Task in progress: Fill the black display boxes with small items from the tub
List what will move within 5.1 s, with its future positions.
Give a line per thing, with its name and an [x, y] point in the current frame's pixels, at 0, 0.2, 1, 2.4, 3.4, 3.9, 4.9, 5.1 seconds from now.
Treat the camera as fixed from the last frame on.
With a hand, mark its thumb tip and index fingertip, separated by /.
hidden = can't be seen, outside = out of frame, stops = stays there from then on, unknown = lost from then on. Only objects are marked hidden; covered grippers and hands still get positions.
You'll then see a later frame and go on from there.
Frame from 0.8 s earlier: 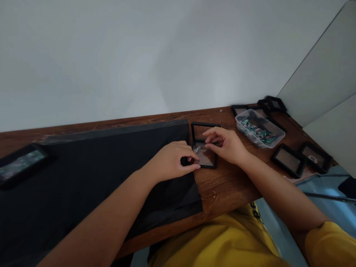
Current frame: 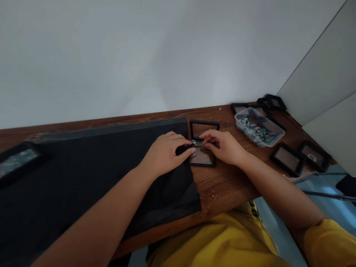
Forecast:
green decorated press-on nail: [194, 142] [196, 142] [199, 146] [199, 150] [192, 138] [199, 149] [198, 145] [198, 145]
dark green jeweled press-on nail: hidden hidden hidden [203, 151] [198, 143] [202, 146] stops
left hand: [195, 148]/[193, 147] [196, 150]/[195, 144] [198, 155]/[198, 144] [203, 156]/[200, 146] [196, 142]/[193, 136] [203, 151]/[202, 145] [197, 157]/[196, 156] [198, 158]/[197, 157]
right hand: [206, 145]/[199, 140] [207, 145]/[198, 140] [212, 145]/[195, 136] [203, 147]/[202, 149] [201, 148]/[201, 131] [202, 147]/[201, 140] [202, 152]/[203, 147] [203, 151]/[204, 147]

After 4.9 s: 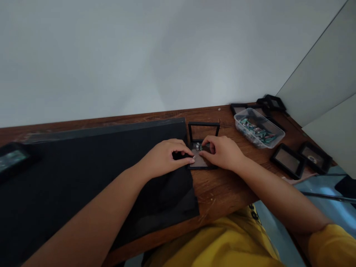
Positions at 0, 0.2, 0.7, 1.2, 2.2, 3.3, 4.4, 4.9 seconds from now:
silver press-on nail: hidden hidden hidden hidden hidden hidden [238, 142] [210, 154]
left hand: [195, 159]/[194, 157] [196, 160]/[195, 159] [197, 160]/[198, 162] [197, 159]/[196, 161] [199, 155]/[198, 152] [205, 165]/[205, 144] [203, 160]/[192, 131] [208, 158]/[202, 138]
right hand: [201, 153]/[202, 148] [202, 152]/[203, 148] [204, 161]/[200, 157] [200, 160]/[199, 161] [205, 148]/[204, 149] [249, 135]/[248, 136] [239, 137]/[246, 128] [209, 151]/[213, 138]

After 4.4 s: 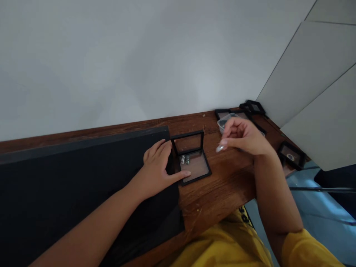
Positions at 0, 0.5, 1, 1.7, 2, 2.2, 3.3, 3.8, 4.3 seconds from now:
silver press-on nail: [220, 148] [192, 163] [188, 164] [185, 159] [184, 158] [183, 155] [190, 160] [181, 168] [175, 175]
left hand: [189, 169]/[176, 139] [192, 167]/[182, 147] [186, 163]/[186, 162] [180, 158]/[183, 159] [180, 156]/[182, 157] [179, 155]/[181, 155] [186, 160]/[187, 160] [185, 164]/[182, 168] [173, 180]/[170, 174]
right hand: [220, 143]/[228, 133] [190, 160]/[196, 146] [187, 161]/[193, 147] [193, 155]/[203, 141] [196, 157]/[201, 148] [199, 157]/[201, 150] [201, 161]/[194, 152] [198, 164]/[195, 157] [202, 162]/[199, 157]

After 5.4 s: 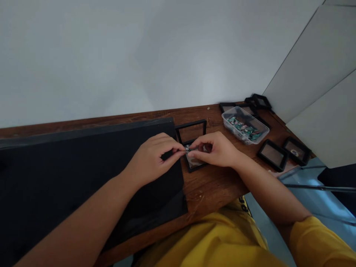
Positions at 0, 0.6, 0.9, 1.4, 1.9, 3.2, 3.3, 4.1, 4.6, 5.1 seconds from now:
silver press-on nail: [187, 150] [189, 151] [187, 152] [186, 152] [189, 156] [194, 148] stops
left hand: [184, 149]/[184, 152] [191, 153]/[188, 152] [192, 153]/[187, 147] [191, 153]/[191, 147] [192, 156]/[194, 150] [195, 152]/[193, 145] [195, 152]/[194, 145] [196, 153]/[195, 148] [195, 153]/[196, 148] [195, 153]/[193, 145]
right hand: [187, 155]/[189, 151] [190, 150]/[186, 151] [187, 154]/[185, 151] [191, 157]/[188, 147] [191, 157]/[190, 144] [203, 150]/[207, 147] [204, 153]/[204, 147] [201, 154]/[201, 148] [201, 154]/[197, 149] [203, 152]/[197, 146]

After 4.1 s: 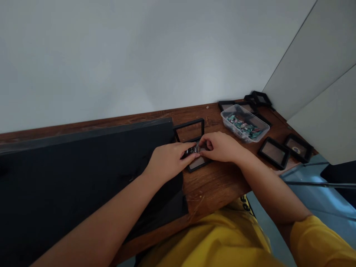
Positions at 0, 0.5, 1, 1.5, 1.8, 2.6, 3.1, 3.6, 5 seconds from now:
left hand: [196, 153]/[195, 148] [195, 153]/[195, 147] [195, 153]/[193, 144] [195, 153]/[191, 143] [190, 152]/[187, 143] [187, 152]/[184, 148] [184, 150]/[181, 145] [185, 149]/[183, 143] [189, 153]/[189, 144]
right hand: [201, 154]/[201, 148] [201, 153]/[197, 149] [202, 152]/[197, 145] [202, 150]/[197, 144] [200, 151]/[197, 145] [202, 153]/[199, 146] [202, 152]/[199, 146] [202, 152]/[199, 144] [198, 139]/[200, 145]

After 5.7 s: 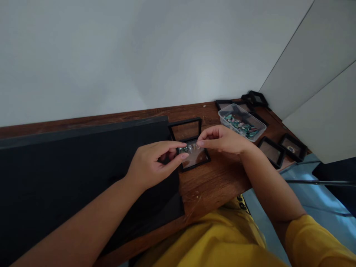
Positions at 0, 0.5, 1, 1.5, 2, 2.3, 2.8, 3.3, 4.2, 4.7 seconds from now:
pink glitter press-on nail: [199, 145] [193, 156] [192, 156] [192, 157] [201, 141] [201, 146] stops
left hand: [185, 151]/[186, 147] [193, 160]/[192, 150] [192, 158]/[191, 150] [194, 161]/[195, 151] [186, 155]/[191, 149] [183, 152]/[188, 147] [175, 142]/[176, 144] [179, 151]/[183, 145] [180, 149]/[181, 145] [182, 151]/[181, 146]
right hand: [193, 146]/[197, 147] [189, 152]/[192, 155] [189, 158]/[193, 158] [189, 161]/[196, 161] [197, 136]/[200, 145] [199, 142]/[201, 146] [198, 149]/[200, 141] [201, 151]/[199, 144] [200, 150]/[198, 144] [200, 138]/[199, 133]

